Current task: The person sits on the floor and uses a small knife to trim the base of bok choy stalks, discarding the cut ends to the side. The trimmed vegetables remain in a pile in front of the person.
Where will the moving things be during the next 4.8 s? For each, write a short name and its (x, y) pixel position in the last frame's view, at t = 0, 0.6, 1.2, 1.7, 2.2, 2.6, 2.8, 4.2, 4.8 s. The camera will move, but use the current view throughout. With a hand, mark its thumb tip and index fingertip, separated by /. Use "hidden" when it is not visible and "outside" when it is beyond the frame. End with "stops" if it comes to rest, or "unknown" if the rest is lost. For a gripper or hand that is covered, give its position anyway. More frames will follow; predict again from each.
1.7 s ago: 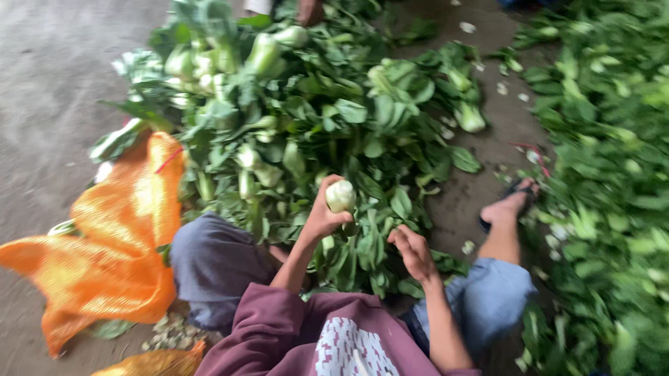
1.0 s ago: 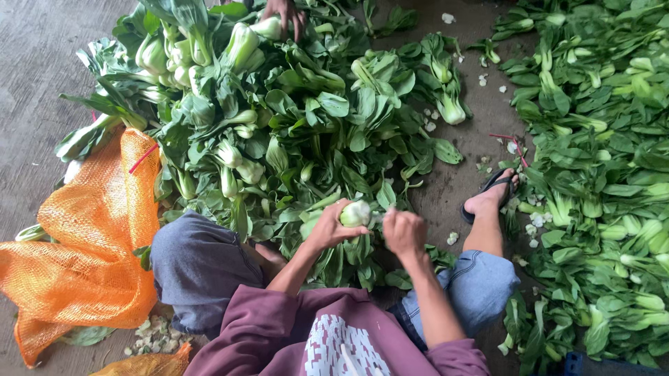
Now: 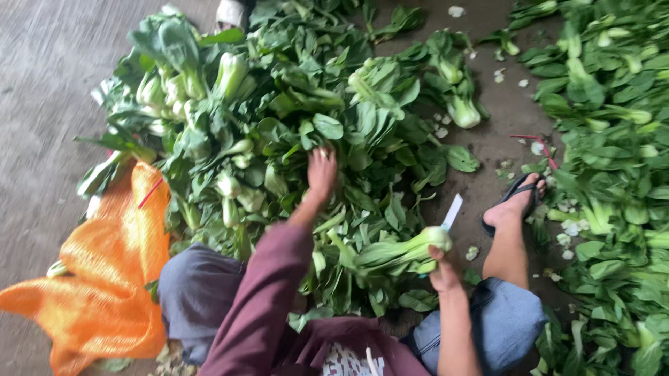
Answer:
small knife with teal handle: (447, 222) (432, 233) (383, 260) (373, 258) (441, 252) (397, 249) (392, 259) outside (349, 275)
bok choy with pale round base: (402, 252) (397, 262) (385, 282) (378, 279) (428, 268) (375, 285) (364, 291) hidden hidden
bok choy with broad outer leaf: hidden (342, 196) (346, 242) (346, 246) (339, 245) (336, 244) (339, 249) (324, 238) (334, 257)
pale-stemmed bok choy: hidden hidden (369, 238) (368, 242) (361, 245) (354, 257) (358, 260) hidden hidden
left hand: (336, 158)/(332, 140) (325, 194)/(327, 172) (360, 253)/(351, 215) (356, 257)/(349, 222) (348, 266)/(343, 218) (347, 253)/(347, 229) (347, 261)/(341, 231) (325, 234)/(331, 214) (342, 268)/(346, 245)
right hand: (430, 251)/(428, 231) (407, 263)/(411, 245) (371, 292)/(390, 261) (369, 277)/(387, 260) (414, 275)/(424, 249) (382, 289)/(375, 256) (365, 288)/(375, 261) outside (364, 267)/(365, 258)

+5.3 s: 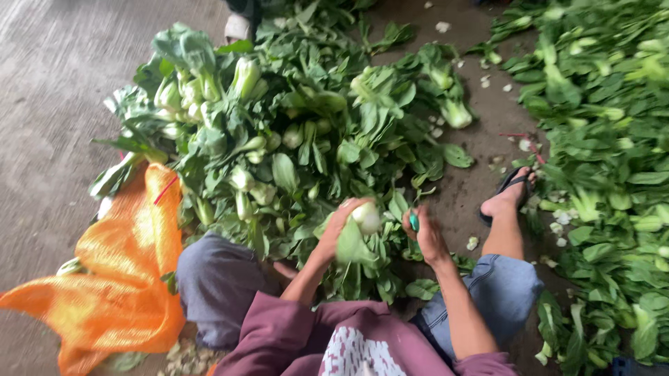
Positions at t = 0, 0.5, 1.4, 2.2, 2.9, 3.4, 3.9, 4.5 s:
small knife with teal handle: (414, 220) (465, 192) (417, 195) (354, 227) (361, 234) (400, 227) (394, 233) (426, 208)
bok choy with broad outer leaf: (361, 228) (423, 220) (385, 232) (353, 245) (362, 249) (399, 240) (388, 252) (399, 248)
leafy bok choy with knobbly base: (251, 185) (251, 185) (274, 182) (331, 217) (345, 227) (342, 230) (344, 240) (341, 247)
left hand: (366, 232)/(368, 205) (316, 211)/(297, 197) (274, 183)/(256, 158) (347, 234)/(330, 194) (354, 245)/(342, 215) (352, 244)/(341, 216) (349, 240)/(345, 215) (345, 232)/(344, 214)
right hand: (416, 210)/(411, 228) (438, 215)/(437, 200) (398, 227)/(392, 214) (348, 251)/(360, 227) (358, 252)/(368, 233) (388, 238)/(397, 220) (371, 251)/(375, 233) (405, 231)/(391, 222)

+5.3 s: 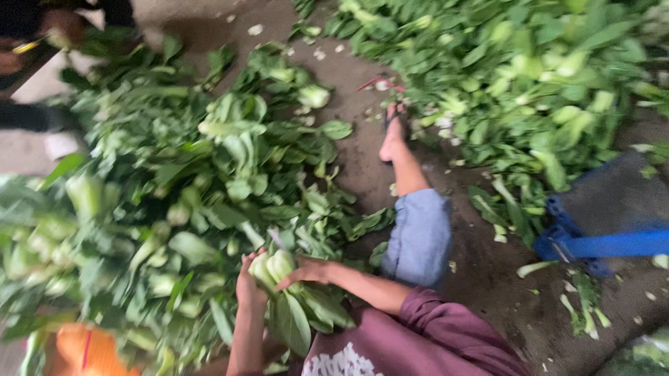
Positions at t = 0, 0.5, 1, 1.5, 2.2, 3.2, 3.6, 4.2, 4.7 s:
small knife with teal handle: (278, 243) (279, 244) (280, 245) (281, 246) (309, 182) (286, 233) (310, 219) (299, 210) (324, 178)
bok choy with broad outer leaf: (293, 287) (426, 106) hidden hidden hidden hidden hidden hidden hidden
leafy bok choy with knobbly base: (266, 277) (435, 119) hidden hidden hidden hidden hidden hidden hidden
small bok choy: hidden hidden (265, 238) (272, 251) (304, 231) (293, 245) (310, 230) (307, 247) (311, 215)
small slender bok choy: hidden hidden hidden hidden hidden (271, 241) (267, 240) (300, 247) (305, 214)
left hand: (246, 254)/(256, 251) (253, 251)/(247, 251) (271, 244)/(261, 231) (282, 255)/(275, 248) (225, 228)/(207, 236) (272, 242)/(272, 235) (264, 240)/(266, 230) (279, 229)/(289, 224) (230, 172)/(208, 169)
right hand: (282, 284)/(267, 262) (429, 130)/(436, 118) (308, 210)/(310, 220) (282, 233)/(297, 238) (305, 204)/(301, 207) (289, 252)/(280, 227) (302, 240)/(301, 225) (294, 232)/(290, 221) (315, 197)/(309, 192)

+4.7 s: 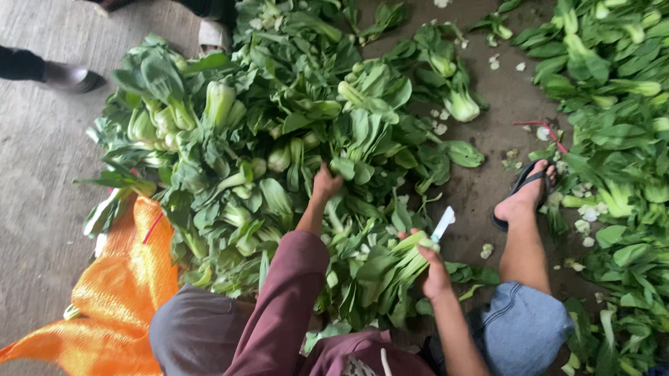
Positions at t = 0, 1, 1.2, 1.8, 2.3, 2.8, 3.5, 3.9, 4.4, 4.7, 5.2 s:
small knife with teal handle: (439, 231) (380, 280) (416, 267) (385, 281) (532, 151) (304, 196) (292, 204) (348, 210) (389, 232) (380, 260) (361, 282)
small bok choy: (402, 259) (380, 298) (410, 277) (361, 303) (523, 86) hidden hidden hidden hidden hidden hidden
small slender bok choy: (397, 254) (375, 300) (408, 280) (363, 295) (524, 82) hidden hidden hidden hidden hidden hidden
small green bok choy: (330, 167) (354, 277) (352, 271) (358, 288) (520, 91) hidden hidden hidden hidden hidden hidden
bok choy with oval leaf: hidden hidden hidden hidden hidden hidden (257, 222) (268, 223) (286, 228) (293, 252) (349, 269)
plump bok choy with ribbed leaf: (275, 201) (275, 201) (275, 201) (275, 201) (275, 201) (275, 201) (269, 204) (312, 208) (347, 240) stops
left hand: (345, 164)/(326, 148) (364, 293)/(356, 270) (361, 285)/(347, 256) (362, 262)/(366, 252) (277, 229)/(278, 223) (270, 217)/(246, 222) (262, 218)/(269, 213) (295, 240)/(290, 226) (279, 244)/(262, 228) (305, 261)/(292, 245) (361, 290)/(347, 259)
right hand: (420, 247)/(412, 232) (373, 299)/(384, 269) (396, 284)/(410, 256) (368, 292)/(368, 272) (552, 147)/(533, 134) (292, 207)/(286, 204) (278, 211)/(283, 215) (339, 214)/(329, 217) (377, 233)/(375, 221) (373, 258)/(369, 255) (371, 272)/(378, 278)

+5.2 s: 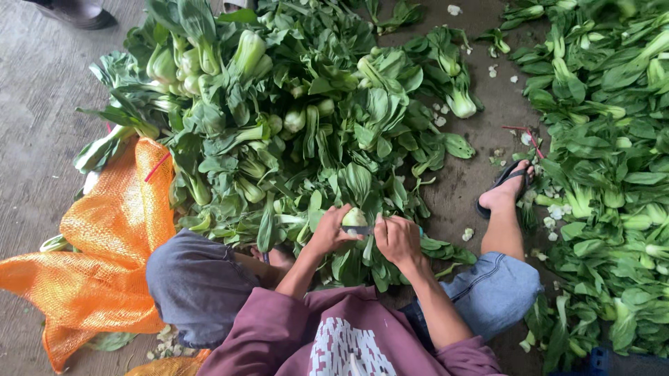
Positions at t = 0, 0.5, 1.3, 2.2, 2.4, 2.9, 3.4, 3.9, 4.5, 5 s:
small knife with teal handle: (368, 230) (395, 215) (424, 207) (365, 223) (364, 227) (372, 228) (565, 177) (363, 220) (390, 226) (362, 227)
bok choy with oval leaf: (354, 221) (379, 226) (394, 233) (368, 237) (367, 242) (357, 247) (582, 122) hidden hidden hidden
small thin bok choy: hidden hidden (324, 200) (347, 222) (348, 226) (345, 234) (571, 129) hidden hidden hidden
plump bok choy with ribbed leaf: (359, 188) (359, 188) (359, 188) (359, 188) (359, 188) (359, 188) (359, 188) (359, 203) (346, 216) (352, 218)
left hand: (364, 240)/(353, 213) (350, 205)/(352, 210) (319, 206)/(312, 189) (344, 215)/(351, 226) (344, 217)/(347, 233) (343, 219)/(345, 214) (334, 248)/(323, 247) (331, 240)/(332, 237) (359, 230)/(348, 203) (363, 231)/(350, 210)
right hand: (380, 220)/(382, 229) (381, 232)/(383, 218) (401, 226)/(402, 214) (360, 244)/(368, 221) (364, 251)/(367, 223) (361, 250)/(360, 230) (538, 170)/(514, 168) (341, 223)/(362, 214) (382, 227)/(383, 222) (374, 219)/(376, 235)

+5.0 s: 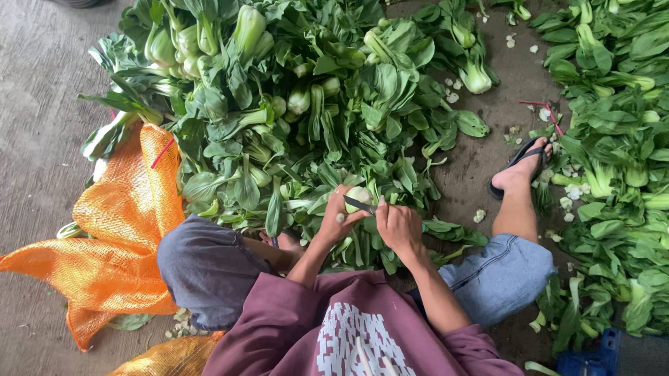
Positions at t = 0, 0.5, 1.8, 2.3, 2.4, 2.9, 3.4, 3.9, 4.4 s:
small knife with teal handle: (369, 209) (396, 188) (415, 177) (364, 196) (362, 196) (407, 179) (375, 199) (468, 188) (580, 176)
plump bok choy with ribbed leaf: (359, 201) (362, 195) (394, 210) (369, 216) (367, 216) (399, 190) (356, 227) (355, 246) hidden
bok choy with thick white base: (299, 101) (299, 101) (292, 167) (344, 184) (345, 184) (345, 190) (338, 205) (343, 233) hidden
left hand: (370, 213)/(357, 192) (362, 198)/(366, 184) (283, 157)/(283, 137) (360, 205)/(349, 173) (360, 205)/(349, 172) (355, 206)/(348, 178) (326, 181)/(326, 174) (284, 175)/(274, 175) (316, 179)/(310, 172)
right hand: (381, 201)/(383, 217) (391, 190)/(385, 191) (390, 210)/(393, 183) (367, 223)/(372, 193) (366, 225)/(372, 194) (391, 203)/(401, 170) (356, 220)/(358, 194) (369, 224)/(355, 220) (553, 161)/(553, 160)

